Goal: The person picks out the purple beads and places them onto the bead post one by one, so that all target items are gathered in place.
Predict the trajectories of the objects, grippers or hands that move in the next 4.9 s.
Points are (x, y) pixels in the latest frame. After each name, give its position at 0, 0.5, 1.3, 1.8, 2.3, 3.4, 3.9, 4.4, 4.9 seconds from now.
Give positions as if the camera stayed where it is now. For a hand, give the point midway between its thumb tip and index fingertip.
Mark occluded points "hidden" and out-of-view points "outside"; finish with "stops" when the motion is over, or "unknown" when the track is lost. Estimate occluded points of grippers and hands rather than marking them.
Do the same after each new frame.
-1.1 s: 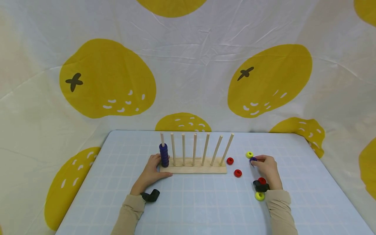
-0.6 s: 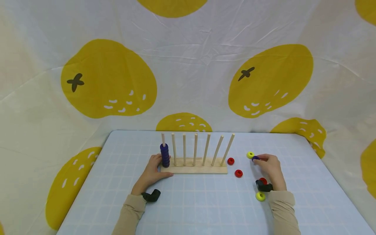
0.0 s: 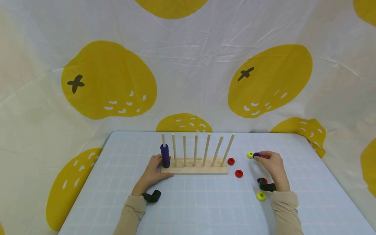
purple bead: (256, 155) (256, 152) (252, 138) (248, 130) (242, 123) (221, 115) (208, 114) (195, 116) (185, 117)
right hand: (258, 157) (256, 153) (253, 138) (248, 129) (242, 122) (220, 116) (206, 115) (192, 117) (182, 117)

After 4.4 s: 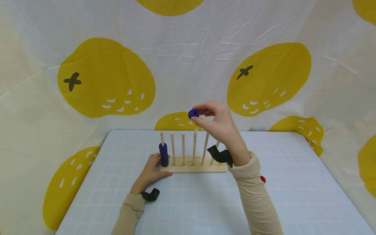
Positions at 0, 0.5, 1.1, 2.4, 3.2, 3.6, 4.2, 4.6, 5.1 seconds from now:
purple bead: (194, 114) (184, 115) (172, 120) (161, 133) (161, 133) (161, 133) (163, 143) stops
right hand: (191, 115) (181, 115) (169, 120) (159, 133) (157, 133) (157, 134) (159, 132) (165, 129) (185, 126)

